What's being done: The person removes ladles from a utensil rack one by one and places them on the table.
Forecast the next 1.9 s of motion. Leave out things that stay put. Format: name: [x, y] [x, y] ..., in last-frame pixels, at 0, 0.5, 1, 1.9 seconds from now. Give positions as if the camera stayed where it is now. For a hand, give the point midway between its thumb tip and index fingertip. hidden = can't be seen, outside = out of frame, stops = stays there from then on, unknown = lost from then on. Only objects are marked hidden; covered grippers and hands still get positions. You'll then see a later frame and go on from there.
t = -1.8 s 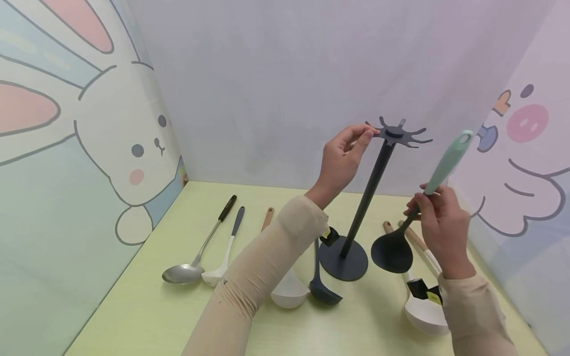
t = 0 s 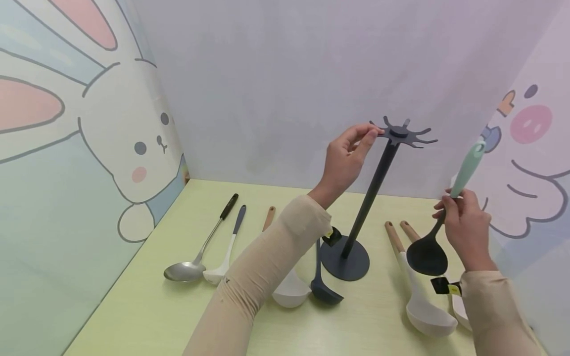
black ladle with mint green handle: [449, 208] [457, 206] [467, 206] hidden
right hand: [453, 195] [461, 195] [472, 195] unknown

